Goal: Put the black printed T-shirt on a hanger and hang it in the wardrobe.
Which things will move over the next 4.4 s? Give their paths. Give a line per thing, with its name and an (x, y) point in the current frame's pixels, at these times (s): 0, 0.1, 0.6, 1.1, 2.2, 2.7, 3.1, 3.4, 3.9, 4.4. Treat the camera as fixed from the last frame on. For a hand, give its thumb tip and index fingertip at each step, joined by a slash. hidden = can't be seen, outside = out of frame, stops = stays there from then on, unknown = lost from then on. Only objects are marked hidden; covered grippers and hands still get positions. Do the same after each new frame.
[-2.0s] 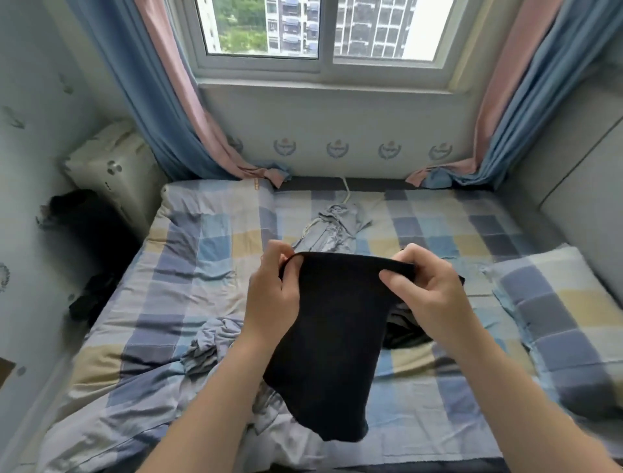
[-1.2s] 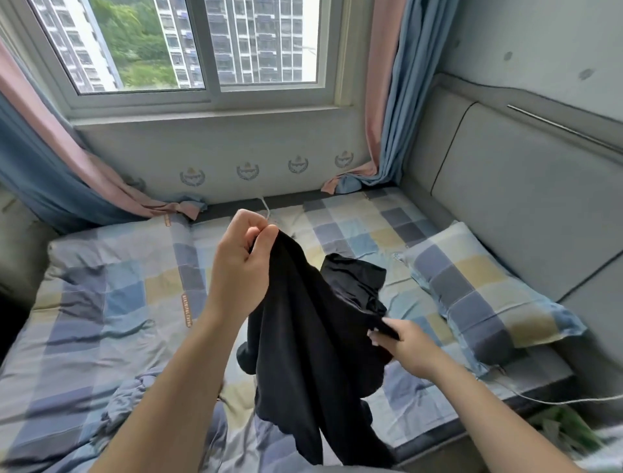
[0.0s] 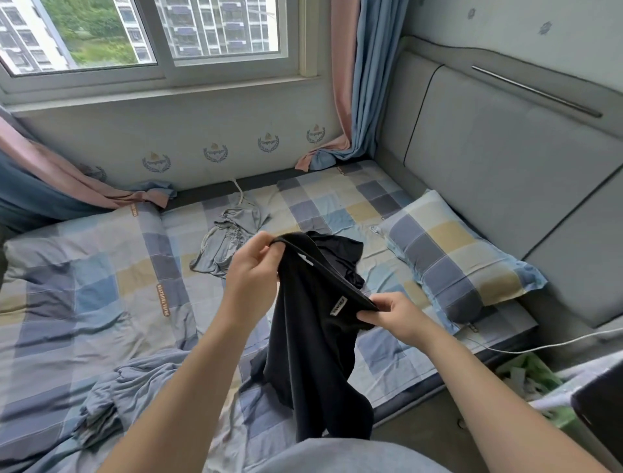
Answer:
black printed T-shirt: (313, 336) (311, 332) (328, 322) (375, 322) (286, 333) (322, 319) (356, 343) (350, 334) (287, 343) (295, 329)
left hand: (279, 243)/(284, 255) (266, 237)/(274, 247) (291, 232)/(299, 232) (358, 324)/(355, 319) (287, 222)/(293, 238) (252, 224)/(265, 231) (328, 318)/(315, 304) (327, 322)/(325, 324) (296, 255)/(301, 265) (260, 243)/(270, 241)
right hand: (357, 315)/(355, 316) (360, 311)/(356, 312) (369, 245)/(365, 268) (385, 207)/(375, 228) (295, 302)/(294, 286) (358, 293)/(366, 313) (365, 267)/(366, 294) (367, 253)/(352, 266) (321, 329)/(321, 309) (323, 305)/(321, 321)

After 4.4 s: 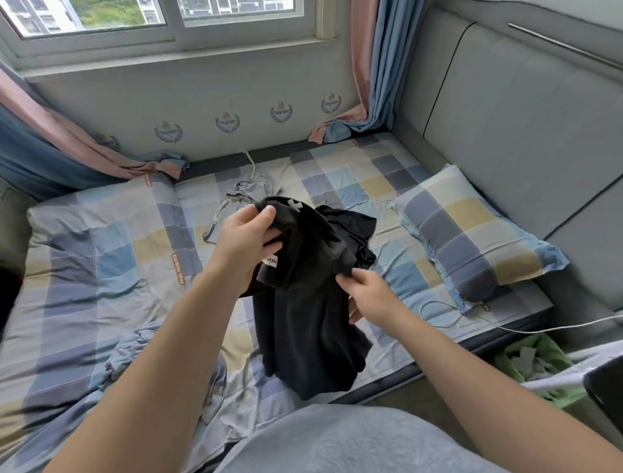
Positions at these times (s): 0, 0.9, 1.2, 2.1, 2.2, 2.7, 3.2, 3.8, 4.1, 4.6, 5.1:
black printed T-shirt: (307, 297) (343, 299) (305, 315) (288, 322) (297, 324) (279, 389) outside outside hidden hidden hidden
left hand: (273, 209)/(283, 208) (297, 235)/(306, 243) (320, 237)/(328, 245) (253, 282)/(241, 295) (269, 292)/(248, 300) (257, 321)/(251, 327) (314, 463)/outside outside unknown
right hand: (335, 275)/(333, 291) (400, 256)/(388, 262) (352, 275)/(353, 251) (352, 262)/(339, 270) (364, 267)/(349, 272) (359, 393)/(364, 408) outside unknown

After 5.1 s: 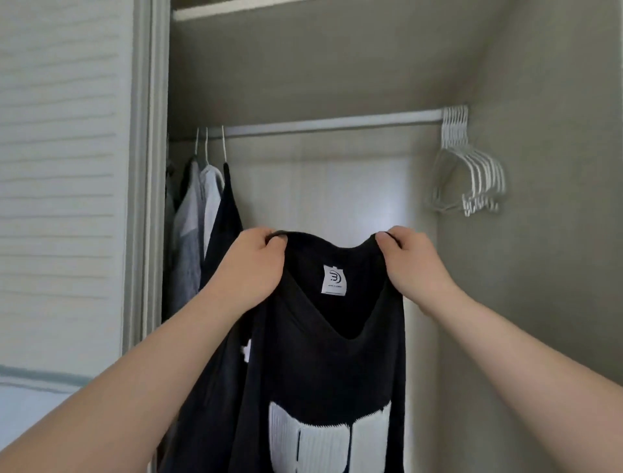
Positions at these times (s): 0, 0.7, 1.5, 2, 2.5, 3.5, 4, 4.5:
black printed T-shirt: (326, 371) (360, 258) (325, 264) (288, 304) (287, 336) hidden hidden hidden
white wire hanger: hidden hidden (408, 146) (413, 208) (564, 206) hidden hidden hidden
left hand: (279, 233)/(273, 254) (358, 138)/(356, 142) (325, 141)/(320, 154) (281, 165)/(277, 189) (315, 63)/(317, 99) unknown
right hand: (380, 234)/(392, 255) (470, 154)/(464, 144) (454, 143)/(450, 146) (423, 210)/(434, 212) (576, 126)/(564, 158) unknown

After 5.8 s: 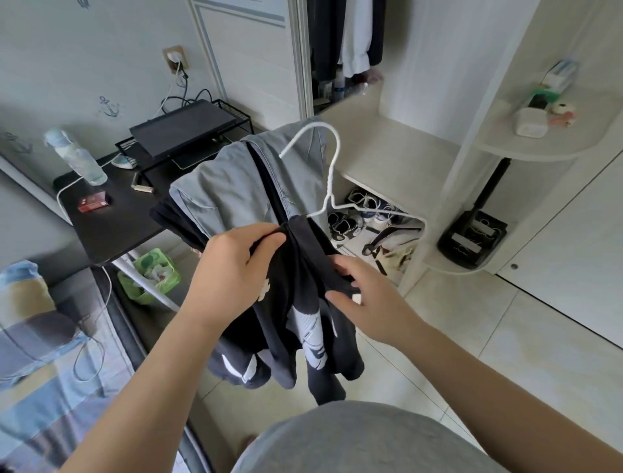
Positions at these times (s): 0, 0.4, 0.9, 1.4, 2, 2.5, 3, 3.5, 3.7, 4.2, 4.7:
black printed T-shirt: (297, 312) (287, 313) (299, 331) (325, 320) (351, 320) (335, 316) (341, 325) (346, 339) (344, 340) (330, 320) (317, 309)
white wire hanger: (329, 222) (311, 229) (296, 261) (331, 260) (378, 256) (385, 263) (372, 265) (373, 280) (378, 276) (335, 251) (306, 235)
left hand: (275, 231)/(285, 237) (261, 241)/(271, 248) (238, 270)/(251, 271) (282, 268)/(294, 271) (251, 266)/(261, 261) (217, 267)/(233, 259) (263, 267)/(269, 260) (284, 276)/(288, 278) (287, 278)/(287, 279) (246, 255)/(257, 250) (218, 253)/(238, 240)
right hand: (328, 292)/(322, 268) (336, 295)/(347, 302) (383, 278)/(385, 283) (341, 254)/(349, 261) (378, 240)/(387, 264) (382, 254)/(410, 274) (368, 257)/(387, 282) (370, 271)/(400, 289) (372, 266)/(392, 289) (378, 275)/(369, 260) (398, 281)/(407, 280)

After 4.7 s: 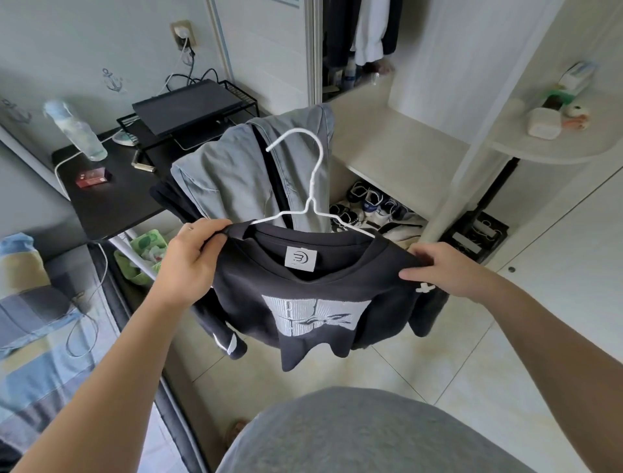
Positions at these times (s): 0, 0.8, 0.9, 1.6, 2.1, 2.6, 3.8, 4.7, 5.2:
black printed T-shirt: (316, 297) (322, 299) (324, 297) (408, 305) (420, 267) (385, 160) outside outside outside
white wire hanger: (310, 222) (315, 212) (324, 212) (421, 214) (449, 172) (418, 54) outside outside outside
left hand: (219, 235)/(240, 223) (224, 226)/(239, 217) (228, 224)/(244, 214) (288, 230)/(298, 223) (341, 185)/(348, 175) (361, 133)/(367, 134) outside outside outside
right hand: (399, 275)/(409, 274) (410, 242)/(420, 236) (414, 242)/(409, 230) (485, 258)/(479, 265) (506, 237)/(493, 236) (406, 117)/(403, 114) outside outside outside

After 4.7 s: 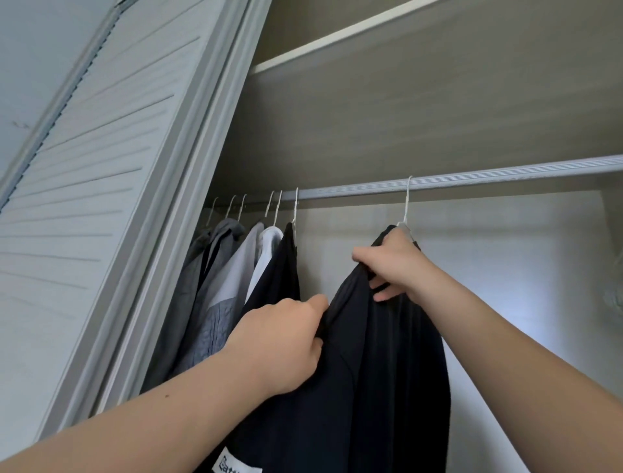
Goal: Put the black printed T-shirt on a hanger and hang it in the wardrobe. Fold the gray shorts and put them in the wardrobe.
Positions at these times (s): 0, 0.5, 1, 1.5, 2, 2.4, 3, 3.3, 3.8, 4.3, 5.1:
black printed T-shirt: (365, 375) (290, 375) (247, 398) outside hidden hidden hidden hidden hidden hidden hidden
white wire hanger: (403, 229) (303, 229) (302, 228) (253, 176) hidden hidden hidden hidden hidden hidden hidden
left hand: (319, 333)/(316, 320) (247, 332)/(261, 319) (196, 357)/(213, 346) unknown
right hand: (354, 255)/(372, 253) (322, 255)/(308, 257) (290, 274)/(295, 254) unknown

